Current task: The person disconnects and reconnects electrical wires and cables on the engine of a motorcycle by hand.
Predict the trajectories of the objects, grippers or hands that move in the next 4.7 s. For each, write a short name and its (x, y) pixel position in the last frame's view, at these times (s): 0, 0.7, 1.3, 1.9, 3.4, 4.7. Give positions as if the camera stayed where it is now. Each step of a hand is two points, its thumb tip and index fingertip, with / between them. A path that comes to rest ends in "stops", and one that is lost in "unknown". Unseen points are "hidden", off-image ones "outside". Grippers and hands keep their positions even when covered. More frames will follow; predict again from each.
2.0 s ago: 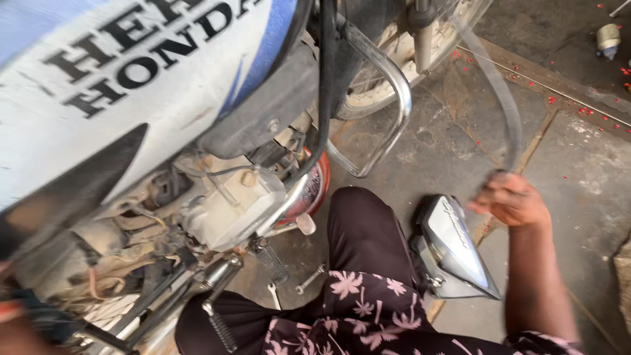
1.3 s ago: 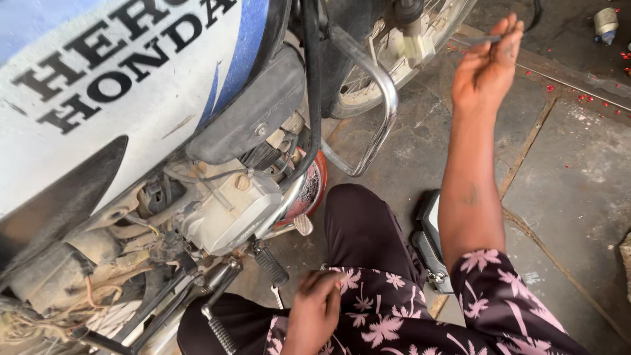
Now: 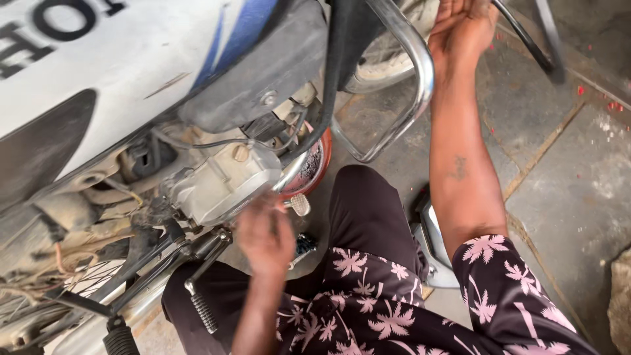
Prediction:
black control cable with metal adjuster: (527, 41) (495, 4) outside outside outside outside
left hand: (280, 208)/(275, 196) (203, 75)/(194, 61) (233, 57)/(223, 34) (219, 58)/(212, 39) (240, 63)/(238, 54) (200, 80)/(201, 78)

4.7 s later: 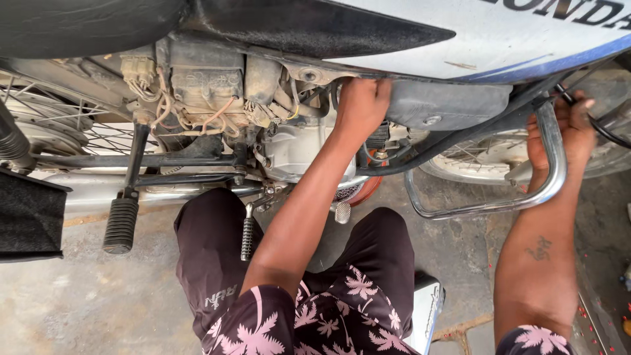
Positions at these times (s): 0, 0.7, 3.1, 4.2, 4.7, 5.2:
black control cable with metal adjuster: (582, 113) (608, 129) (334, 110) (386, 158) (443, 137) (450, 107)
left hand: (388, 79)/(386, 78) (315, 113)/(315, 101) (243, 167)/(237, 163) (296, 162)/(300, 158) (336, 122)/(302, 93) (344, 108)/(298, 73)
right hand: (590, 105)/(575, 98) (588, 118)/(585, 113) (566, 154)/(595, 136) (340, 168)/(349, 157) (436, 131)/(458, 133) (434, 98)/(453, 104)

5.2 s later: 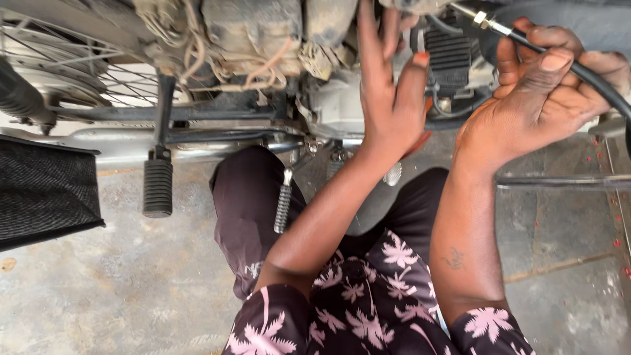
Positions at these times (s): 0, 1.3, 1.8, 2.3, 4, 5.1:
black control cable with metal adjuster: (572, 67) (541, 53) (532, 45) hidden hidden (500, 71)
left hand: (419, 62)/(369, 11) (392, 81)/(390, 67) (391, 73)/(386, 63) (399, 77)/(397, 63) (417, 61)/(409, 58) (408, 54)/(391, 69)
right hand: (554, 54)/(575, 62) (505, 26)/(531, 15) (493, 27)/(479, 44) (502, 14)/(494, 35) unknown

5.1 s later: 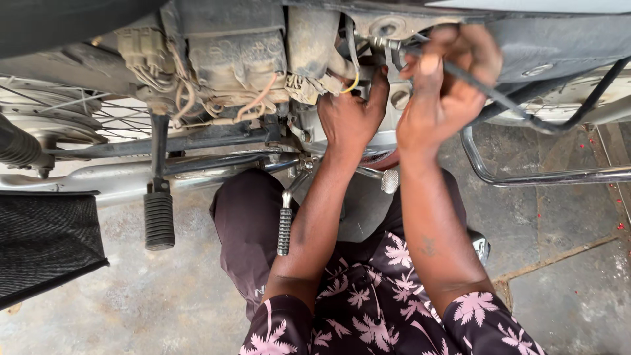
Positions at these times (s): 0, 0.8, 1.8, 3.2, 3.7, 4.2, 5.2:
black control cable with metal adjuster: (473, 82) (471, 53) (500, 42) (436, 36) (417, 43) (417, 39) (516, 41)
left hand: (384, 70)/(369, 84) (348, 91)/(346, 93) (343, 100)/(339, 87) (327, 93)/(326, 93) (331, 93)/(328, 93) (345, 90)/(336, 93) (335, 91)/(328, 101)
right hand: (435, 54)/(460, 40) (416, 44)/(417, 42) (475, 37)/(468, 30) (479, 26)/(470, 10) (473, 19)/(472, 3) (470, 18)/(467, 5) (457, 28)/(437, 42)

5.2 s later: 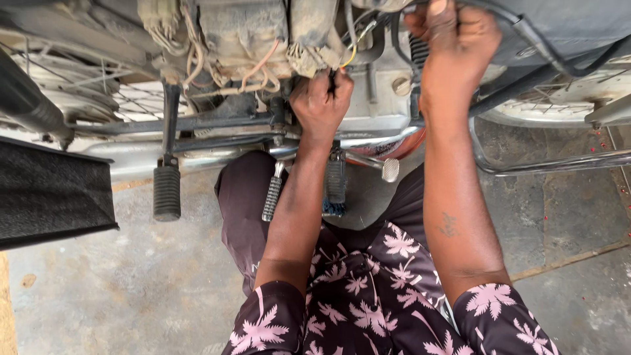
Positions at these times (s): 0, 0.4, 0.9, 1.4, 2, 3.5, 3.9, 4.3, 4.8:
black control cable with metal adjuster: (498, 12) (482, 18) (491, 26) (508, 29) (426, 18) (313, 78) (319, 76) (313, 76) (312, 74)
left hand: (336, 68)/(329, 78) (327, 71)/(324, 72) (325, 76)/(319, 94) (319, 97)/(320, 100) (311, 107)/(311, 111) (301, 100)/(297, 86) (306, 95)/(304, 93) (309, 90)/(304, 86) (307, 85)/(303, 79)
right hand: outside/(425, 14) (435, 11)/(423, 8) (578, 52)/(559, 30) (611, 48)/(589, 48) (532, 23)/outside unknown

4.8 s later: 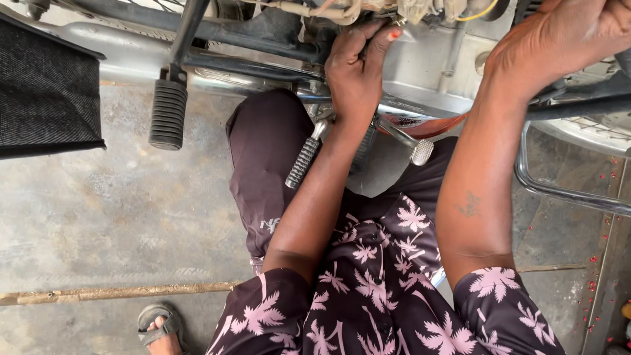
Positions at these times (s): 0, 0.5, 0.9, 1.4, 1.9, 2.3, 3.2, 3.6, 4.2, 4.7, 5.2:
black control cable with metal adjuster: (399, 21) (394, 25) (396, 22) (420, 29) (419, 26) (427, 16) (418, 22) (419, 18) (419, 25) (422, 24) (416, 23)
left hand: (391, 36)/(388, 25) (384, 34)/(380, 20) (378, 36)/(376, 23) (402, 42)/(405, 24) (397, 44)/(397, 27) (395, 47)/(400, 30) (398, 49)/(401, 33) (390, 48)/(398, 29) (398, 51)/(399, 31) stops
right hand: outside/(582, 8) outside (432, 52)/(443, 37) (414, 30)/(426, 36) (418, 27)/(427, 33) (414, 19)/(435, 27) (404, 27)/(425, 34) (415, 30)/(436, 15) (422, 38)/(441, 27) (414, 29)/(436, 38) (414, 25)/(431, 29)

